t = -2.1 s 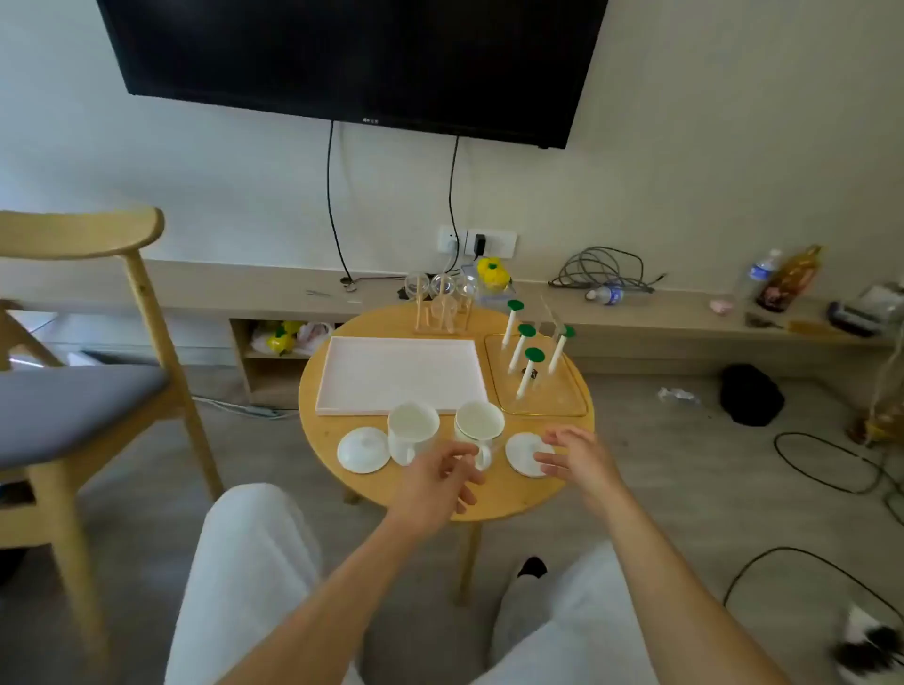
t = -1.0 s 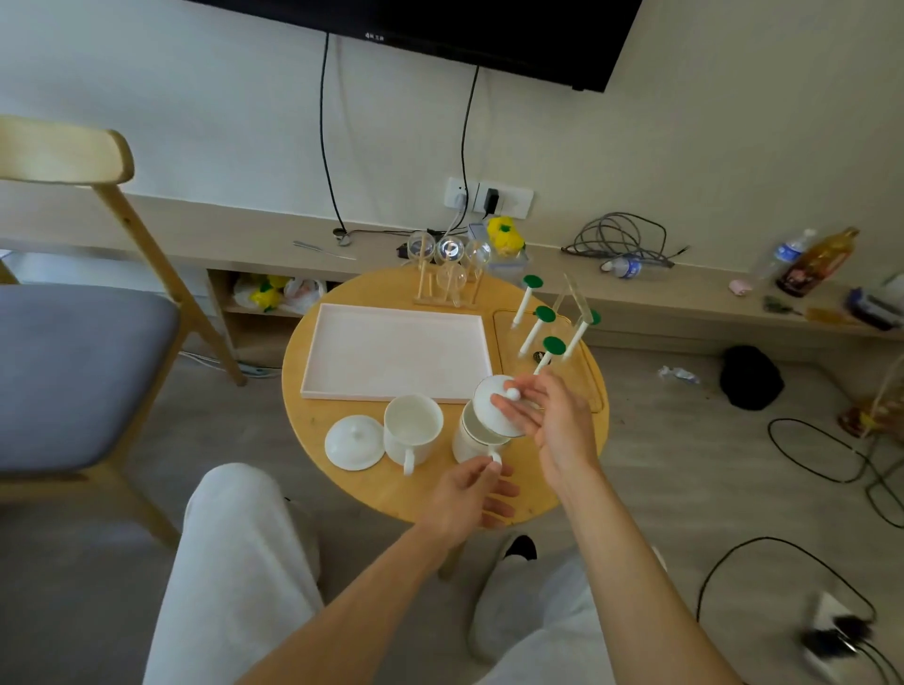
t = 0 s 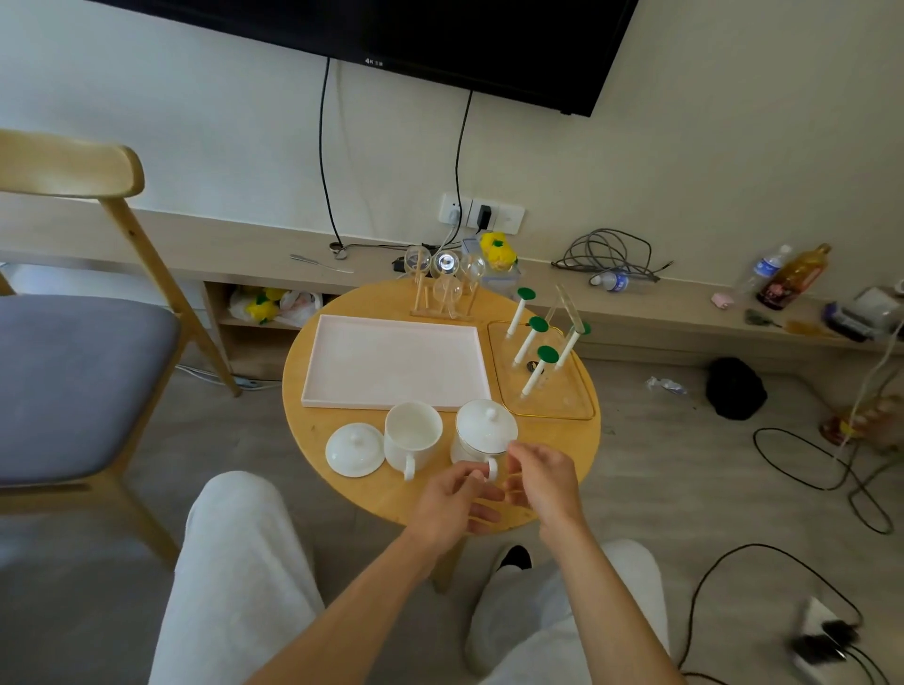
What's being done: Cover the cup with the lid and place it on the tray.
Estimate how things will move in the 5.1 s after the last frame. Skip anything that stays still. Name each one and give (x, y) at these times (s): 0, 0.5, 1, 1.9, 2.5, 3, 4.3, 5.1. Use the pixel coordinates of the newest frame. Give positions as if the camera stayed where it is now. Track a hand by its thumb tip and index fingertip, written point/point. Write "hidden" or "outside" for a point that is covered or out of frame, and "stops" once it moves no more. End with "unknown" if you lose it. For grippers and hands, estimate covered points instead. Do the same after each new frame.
large white cup with gold band: (477, 448) (480, 448) (457, 342) (334, 318) (332, 321) (332, 322) (338, 326) (338, 326)
large white lid with gold rim: (486, 424) (485, 425) (470, 314) (342, 292) stops
small white lid: (355, 449) (355, 449) (355, 449) (355, 449) (355, 449) (355, 449) (359, 451) (412, 411)
left hand: (479, 472)/(497, 474) (444, 454)/(462, 456) (356, 371)/(367, 369) (302, 374)/(301, 358) (300, 374)/(301, 359) (301, 374)/(301, 360) (368, 420)/(363, 418) (415, 389)/(413, 382)
right hand: (512, 448)/(505, 461) (492, 458)/(474, 478) (474, 346)/(460, 363) (342, 320)/(330, 325) (336, 328)/(320, 331) (337, 327)/(320, 332) (377, 305)/(365, 323) (445, 421)/(427, 440)

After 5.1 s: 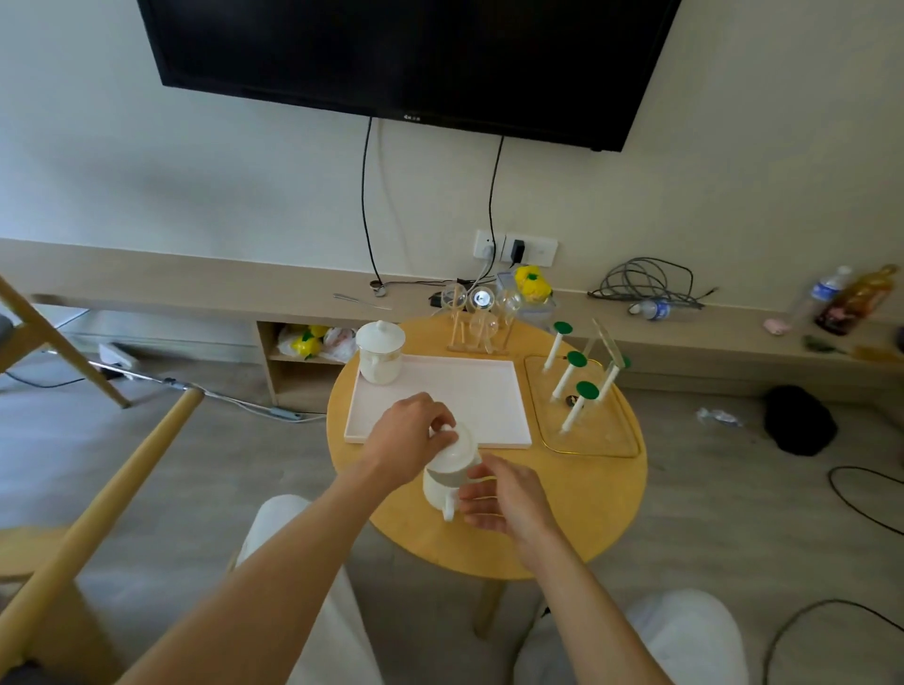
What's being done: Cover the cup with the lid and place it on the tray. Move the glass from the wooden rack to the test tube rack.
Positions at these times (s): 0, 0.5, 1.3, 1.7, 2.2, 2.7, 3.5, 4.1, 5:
small white cup: (446, 486) (446, 492) (447, 472) (447, 388) (432, 365) stops
small white lid: (451, 449) (457, 467) (454, 445) (455, 363) (434, 342) stops
left hand: (454, 427)/(451, 420) (463, 447)/(460, 440) (411, 420)/(415, 429) (394, 421)/(398, 417) (397, 419)/(402, 415) (398, 417)/(404, 410) (399, 416)/(405, 409) (434, 406)/(442, 405) (492, 370)/(501, 366)
right hand: (484, 460)/(466, 479) (459, 495)/(448, 508) (455, 488)/(437, 499) (451, 399)/(439, 405) (431, 375)/(420, 378) (430, 372)/(418, 374) (430, 372)/(418, 375) (453, 355)/(448, 362) (467, 325)/(486, 301)

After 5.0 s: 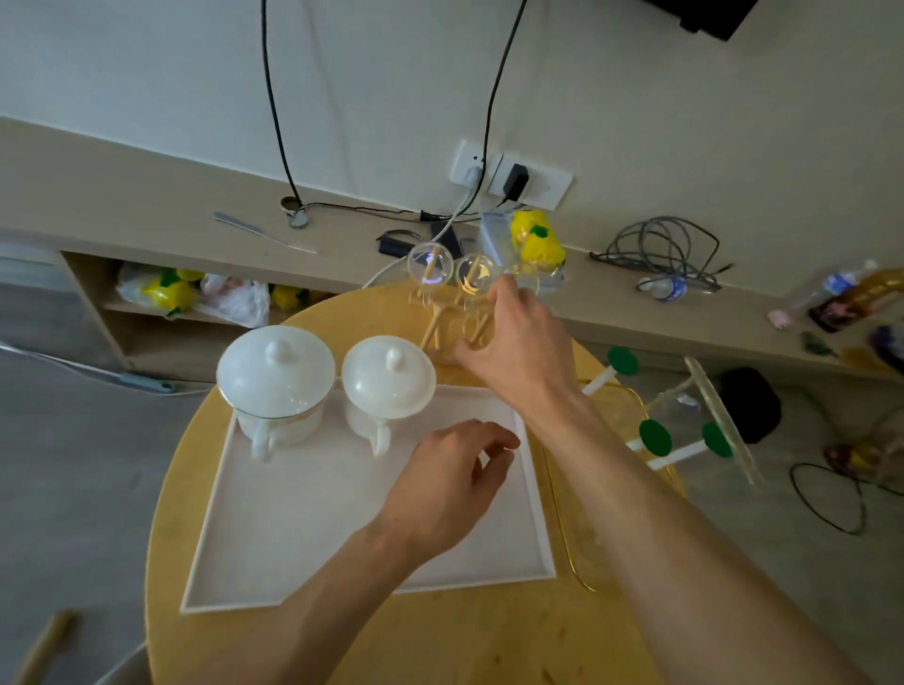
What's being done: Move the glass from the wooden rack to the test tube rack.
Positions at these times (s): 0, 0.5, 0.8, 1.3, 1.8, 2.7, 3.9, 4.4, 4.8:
clear glass mug: (484, 322) (707, 327) (801, 409) (736, 448) (728, 443) (734, 439) hidden (703, 445) (703, 445)
clear glass mug: (522, 290) (522, 290) (522, 290) (522, 290) (522, 290) (522, 290) (517, 280) (613, 275) (634, 347)
left hand: (503, 446)/(518, 436) (527, 447)/(539, 441) (540, 465)/(550, 460) (541, 470)/(553, 465) (543, 469)/(556, 466) (538, 469)/(553, 464) (508, 444)/(521, 439) (512, 459)/(525, 454) (515, 466)/(528, 461)
right hand: (456, 339)/(495, 295) (710, 346)/(737, 285) (809, 432)/(818, 367) (735, 483)/(714, 416) (730, 480)/(703, 412) (737, 470)/(709, 393) (494, 307)/(507, 263) (596, 264)/(630, 241) (618, 312)/(670, 325)

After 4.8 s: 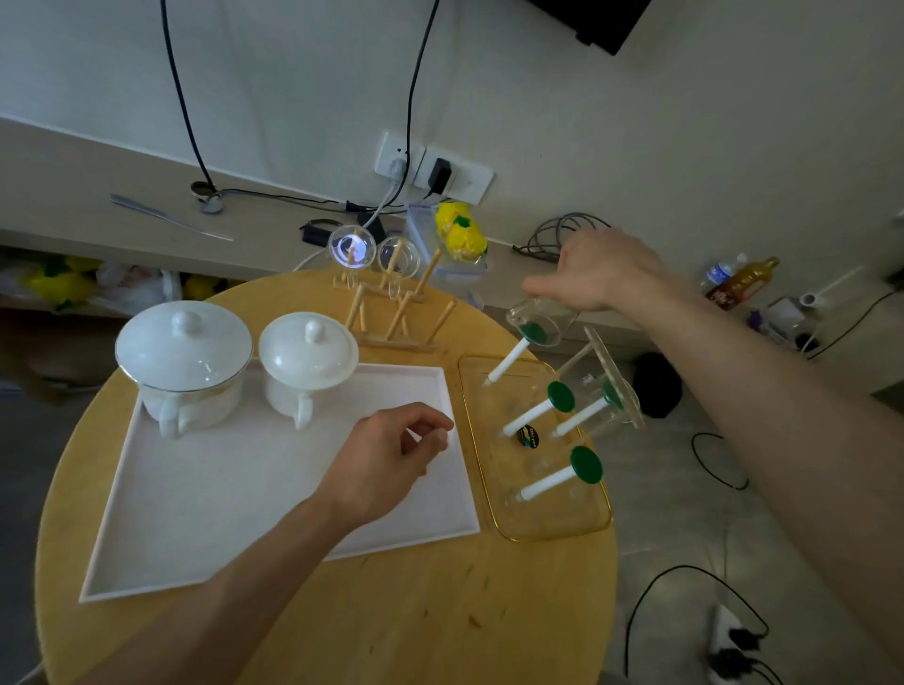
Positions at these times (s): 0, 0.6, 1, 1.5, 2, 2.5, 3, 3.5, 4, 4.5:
clear glass mug: (541, 316) (523, 339) (522, 340) (514, 341) stops
clear glass mug: (398, 257) (398, 257) (398, 257) (398, 257) (395, 255) (398, 251) (505, 267) (567, 365) (548, 401) (548, 402)
left hand: (439, 430)/(451, 426) (437, 425)/(450, 420) (437, 424)/(450, 419) (434, 424)/(447, 418) (432, 418)/(445, 412) (427, 412)/(439, 405) (438, 421)/(450, 417) (445, 439)/(457, 438) stops
right hand: (526, 284)/(570, 295) (500, 314)/(547, 317) (496, 316)/(538, 327) (493, 279)/(544, 317) (384, 273)/(386, 226) (386, 272)/(395, 233) (485, 262)/(518, 237) (533, 345)/(593, 346) (523, 375)/(564, 381) (517, 377)/(559, 380)

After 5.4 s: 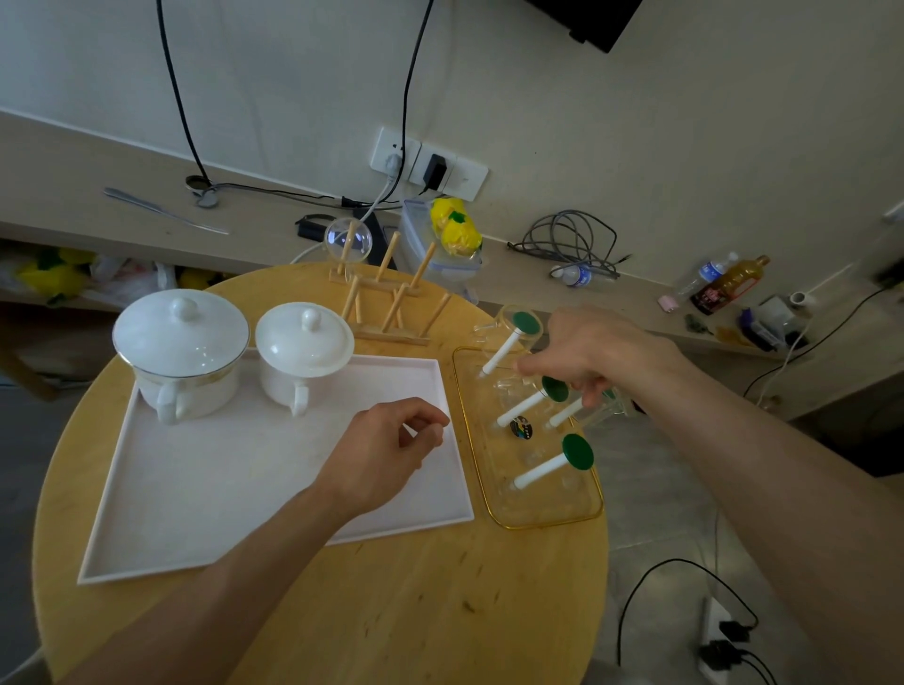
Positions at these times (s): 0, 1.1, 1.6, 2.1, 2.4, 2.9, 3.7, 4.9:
clear glass mug: (347, 242) (342, 235) (375, 204) (580, 358) (586, 422) (560, 450) (561, 450) (584, 482)
left hand: (436, 424)/(449, 421) (419, 411)/(432, 406) (427, 416)/(440, 411) (443, 450)/(457, 449) (444, 453)/(456, 452) (443, 452)/(455, 446) (442, 449)/(453, 444) (425, 469)/(441, 464)
right hand: (519, 360)/(559, 373) (331, 258)/(337, 216) (349, 204)/(383, 188) (554, 336)/(590, 340) (560, 399)/(602, 400) (537, 419)/(581, 424) (531, 421)/(580, 434) (599, 378)/(621, 402)

